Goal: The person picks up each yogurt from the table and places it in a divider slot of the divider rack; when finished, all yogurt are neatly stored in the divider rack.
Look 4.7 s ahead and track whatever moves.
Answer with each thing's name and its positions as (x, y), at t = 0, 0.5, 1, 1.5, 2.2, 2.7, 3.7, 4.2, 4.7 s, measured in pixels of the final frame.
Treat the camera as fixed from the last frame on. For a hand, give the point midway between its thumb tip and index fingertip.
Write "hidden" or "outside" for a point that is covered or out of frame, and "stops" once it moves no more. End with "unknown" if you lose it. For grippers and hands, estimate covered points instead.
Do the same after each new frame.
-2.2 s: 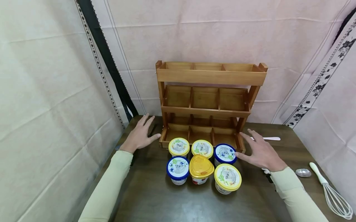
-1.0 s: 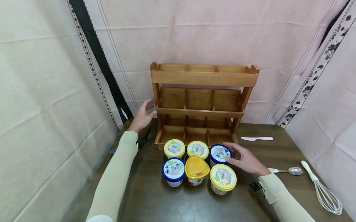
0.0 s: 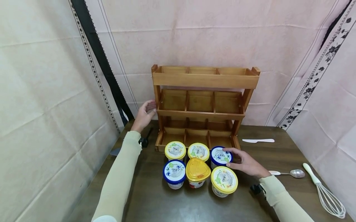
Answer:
blue-lidded yogurt cup: (221, 158) (222, 156) (225, 148) (224, 140) (220, 137) (220, 139) stops
right hand: (223, 157) (225, 155) (229, 147) (228, 139) (222, 136) (222, 139) (225, 148) (226, 162) (227, 175)

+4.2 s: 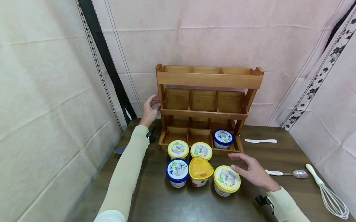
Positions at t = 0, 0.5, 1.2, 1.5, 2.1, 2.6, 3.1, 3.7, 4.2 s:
round yellow-lidded yogurt cup: (226, 181) (226, 180) (226, 179) (230, 172) (229, 156) (224, 144) (217, 134) (207, 130) (202, 130)
right hand: (229, 161) (230, 174) (230, 178) (233, 170) (233, 154) (228, 143) (220, 134) (209, 130) (204, 129)

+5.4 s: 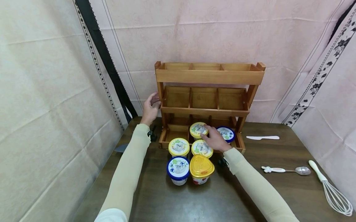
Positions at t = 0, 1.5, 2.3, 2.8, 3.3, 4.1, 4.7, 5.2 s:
round yellow-lidded yogurt cup: (202, 149) (202, 149) (202, 149) (202, 149) (205, 149) (210, 144) (203, 136) (196, 129)
right hand: (201, 130) (206, 140) (205, 152) (205, 152) (208, 152) (214, 145) (206, 136) (199, 129)

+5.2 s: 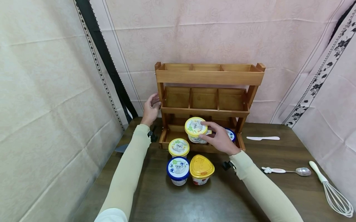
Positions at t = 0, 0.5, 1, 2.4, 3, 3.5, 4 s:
round yellow-lidded yogurt cup: (196, 129) (188, 125) (180, 125) (175, 131) stops
right hand: (199, 130) (190, 125) (183, 125) (176, 130) (178, 128) (182, 130) (189, 135)

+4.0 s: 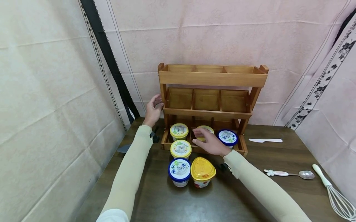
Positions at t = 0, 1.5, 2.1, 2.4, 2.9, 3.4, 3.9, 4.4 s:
yogurt cup with triangular golden lid: (202, 171) (202, 171) (204, 170) (206, 166) (213, 151) (224, 133) (233, 115) (238, 102)
right hand: (192, 136) (204, 166) (204, 167) (207, 162) (215, 149) (226, 133) (237, 115) (242, 102)

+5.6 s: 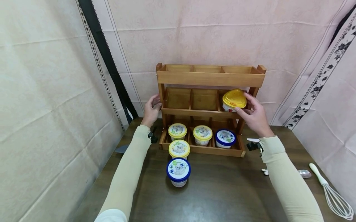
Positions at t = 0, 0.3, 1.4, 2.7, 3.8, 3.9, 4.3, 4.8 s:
blue-lidded yogurt cup: (179, 172) (179, 172) (179, 172) (179, 172) (180, 168) (181, 166) (185, 157) (193, 141)
right hand: (238, 100) (240, 104) (215, 135) (185, 164) (182, 168) (184, 166) (188, 157) (196, 143)

